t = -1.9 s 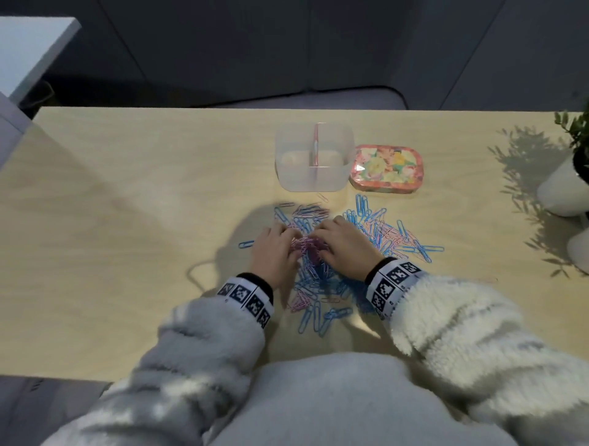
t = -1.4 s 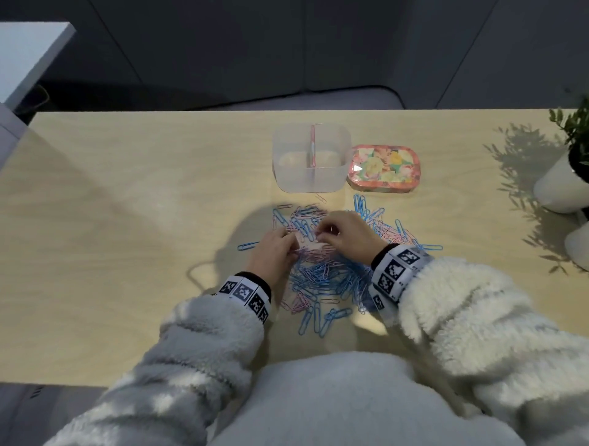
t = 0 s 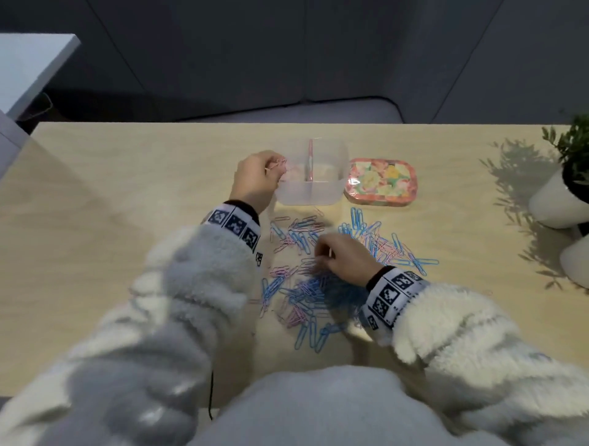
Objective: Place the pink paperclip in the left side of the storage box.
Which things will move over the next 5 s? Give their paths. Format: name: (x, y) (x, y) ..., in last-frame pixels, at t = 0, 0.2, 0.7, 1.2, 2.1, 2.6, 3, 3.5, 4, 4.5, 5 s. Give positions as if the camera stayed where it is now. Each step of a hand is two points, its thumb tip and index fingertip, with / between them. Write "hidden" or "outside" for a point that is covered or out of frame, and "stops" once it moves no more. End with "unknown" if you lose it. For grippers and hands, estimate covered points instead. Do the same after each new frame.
bunch of pink paperclips: (279, 167) (293, 173) (293, 173) (293, 173) hidden hidden hidden hidden hidden hidden hidden
pink paperclip: (281, 219) (281, 219) (281, 219) (284, 215) (291, 189) hidden hidden hidden hidden hidden hidden
bunch of pink paperclips: hidden hidden (308, 221) (316, 216) (308, 223) (304, 184) hidden hidden hidden hidden hidden
blue paperclip: hidden hidden hidden hidden hidden hidden hidden hidden (311, 232) (309, 231) (298, 228)
left hand: (280, 166)/(284, 163) (293, 159)/(288, 154) (297, 249)/(300, 246) (284, 214)/(283, 208) (289, 190)/(291, 190) (260, 185)/(267, 185) (242, 254)/(243, 251) (270, 241)/(269, 232) (306, 230)/(305, 223) (303, 231)/(300, 227) (290, 223)/(290, 220)
right hand: (318, 259)/(318, 258) (345, 247)/(344, 249) (320, 226)/(313, 221) (326, 230)/(325, 227) (316, 220)/(316, 221) (303, 193)/(303, 198) (289, 171)/(282, 172) (307, 244)/(309, 244) (318, 241)/(325, 241) (316, 246)/(322, 246) (344, 222)/(342, 225)

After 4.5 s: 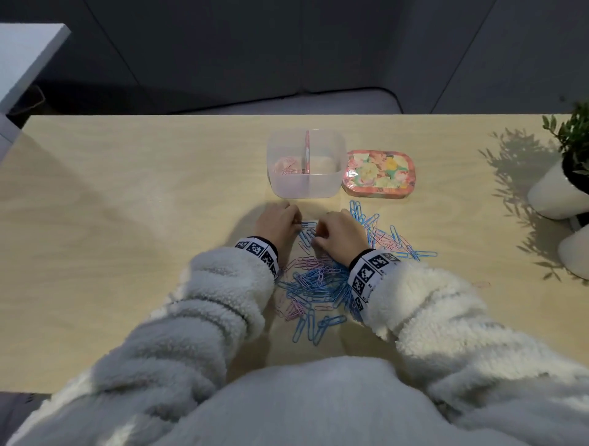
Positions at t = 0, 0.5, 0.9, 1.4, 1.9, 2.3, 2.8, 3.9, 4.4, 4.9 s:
blue paperclip: (306, 224) (296, 221) (287, 218) (276, 215) stops
blue paperclip: hidden (303, 241) (298, 231) (282, 227) stops
bunch of pink paperclips: hidden hidden hidden (293, 262) (302, 257) (302, 256) (299, 168) hidden hidden hidden
bunch of pink paperclips: hidden hidden hidden hidden hidden hidden (292, 254) (300, 258) (287, 157) hidden
bunch of pink paperclips: hidden hidden hidden hidden hidden hidden hidden hidden (305, 258) (293, 167)
left hand: (301, 224)/(297, 221) (287, 216)/(287, 213) (290, 229)/(285, 225) (267, 245)/(270, 243) (297, 268)/(291, 256) (295, 262)/(296, 254) (288, 256)/(288, 251) (288, 262)/(289, 256) (280, 155)/(292, 152) (266, 179)/(276, 178)
right hand: (314, 239)/(320, 239) (342, 215)/(340, 218) (321, 235)/(314, 236) (308, 242)/(302, 242) (302, 264)/(309, 250) (312, 254)/(306, 250) (297, 168)/(297, 163) (316, 259)/(312, 258) (318, 259)/(314, 262) (305, 167)/(300, 170)

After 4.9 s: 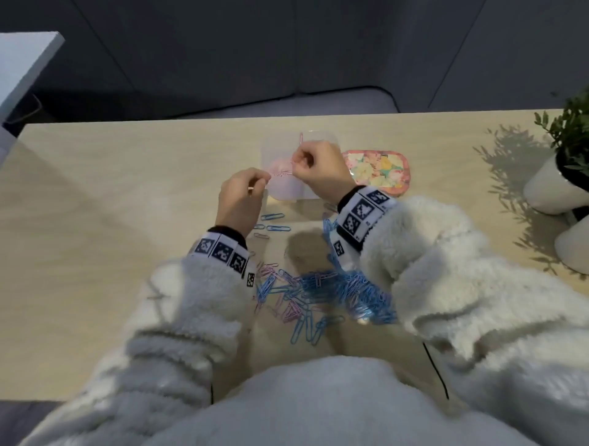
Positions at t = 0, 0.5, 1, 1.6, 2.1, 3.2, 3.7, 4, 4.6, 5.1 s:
blue paperclip: hidden hidden (259, 295) (259, 292) (235, 271) (218, 258) stops
left hand: (260, 182)/(270, 180) (265, 283)/(256, 282) (256, 273)/(254, 276) (253, 286)/(256, 279) (224, 268)/(224, 267) (298, 255)/(296, 253) (288, 263)/(287, 260) (244, 242)/(247, 240) (268, 298)/(262, 282) (288, 303)/(275, 287)
right hand: (298, 169)/(294, 172) (273, 217)/(271, 222) (289, 265)/(286, 265) (268, 281)/(268, 275) (292, 255)/(287, 255) (324, 244)/(320, 249) (298, 258)/(301, 259) (320, 242)/(321, 244) (295, 260)/(293, 258) (323, 284)/(321, 283)

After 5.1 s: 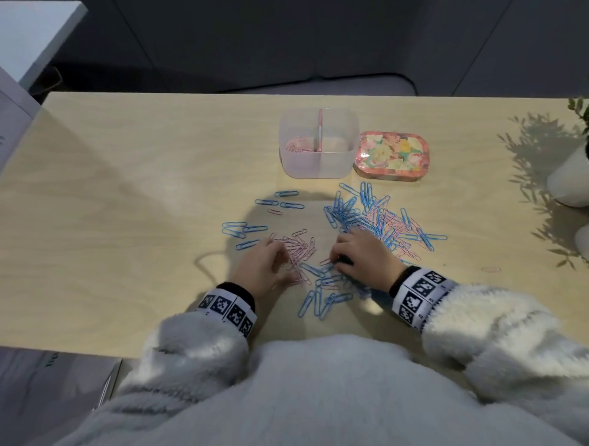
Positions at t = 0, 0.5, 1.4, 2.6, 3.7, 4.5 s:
bunch of pink paperclips: (299, 250) (293, 249) (285, 249) (301, 214) hidden hidden
bunch of pink paperclips: hidden hidden hidden (289, 247) (305, 145) hidden
left hand: (298, 277)/(286, 261) (283, 271)/(279, 260) (282, 269)/(279, 259) (283, 253)/(285, 248) (303, 133)/(306, 134) (287, 262)/(286, 247)
right hand: (334, 262)/(332, 261) (312, 260)/(307, 262) (287, 240)/(279, 233) (306, 216)/(304, 214) (351, 184)/(335, 187) (296, 251)/(290, 249)

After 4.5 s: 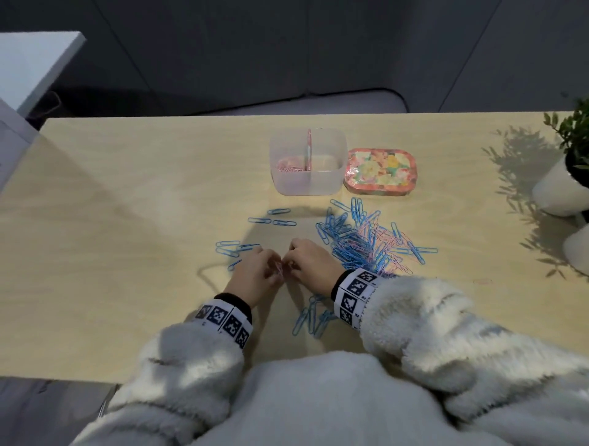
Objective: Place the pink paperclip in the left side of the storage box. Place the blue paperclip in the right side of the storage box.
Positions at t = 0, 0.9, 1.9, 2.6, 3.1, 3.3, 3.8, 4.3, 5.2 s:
bunch of pink paperclips: (282, 268) (297, 170) hidden hidden hidden hidden hidden hidden hidden
bunch of pink paperclips: hidden (306, 272) (304, 270) (312, 225) (296, 144) hidden hidden hidden hidden
pink paperclip: hidden (292, 263) (299, 267) (288, 268) (292, 259) (294, 255) (297, 246) (298, 153) hidden
left hand: (281, 280)/(279, 265) (280, 271)/(284, 267) (299, 267)/(296, 259) (277, 260)/(280, 260) (279, 258)/(283, 253) (277, 260)/(280, 252) (291, 242)/(293, 240) (289, 152)/(295, 155) (339, 247)/(341, 243)
right hand: (289, 269)/(283, 266) (304, 173)/(298, 176) (312, 272)/(309, 270) (313, 226)/(314, 228) (301, 141)/(297, 147) (328, 175)/(321, 181) (343, 260)/(331, 261) (402, 235)/(386, 232) (397, 239)/(396, 242)

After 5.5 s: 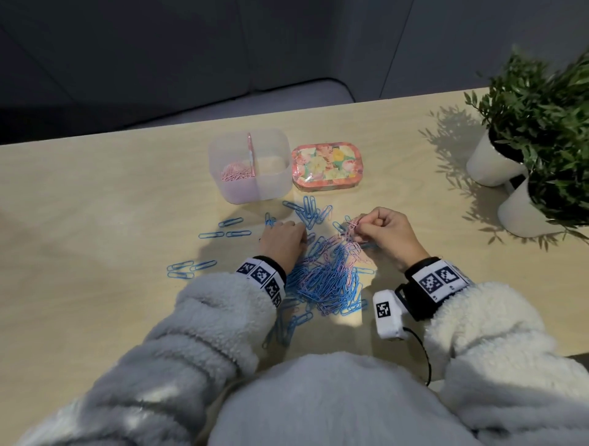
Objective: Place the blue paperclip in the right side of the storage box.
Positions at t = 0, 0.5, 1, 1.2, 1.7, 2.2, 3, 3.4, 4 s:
bunch of pink paperclips: (352, 228) (342, 232) (355, 233) (360, 234) (375, 236) (358, 228) (335, 218) (274, 156) (237, 168)
pink paperclip: hidden hidden hidden hidden (300, 248) (292, 251) (282, 221) (245, 189) (221, 172)
left hand: (304, 237)/(302, 234) (277, 230)/(284, 227) (279, 230)/(279, 232) (256, 222)/(260, 218) (302, 245)/(292, 238) (293, 247)/(286, 245) (282, 220)/(280, 226) (242, 184)/(245, 190) (222, 166)/(222, 168)
right hand: (358, 231)/(361, 227) (336, 233)/(339, 233) (346, 243)/(343, 247) (351, 232)/(345, 231) (372, 220)/(372, 219) (323, 218)/(321, 215) (339, 215)/(340, 220) (273, 157)/(282, 160) (242, 146)/(235, 151)

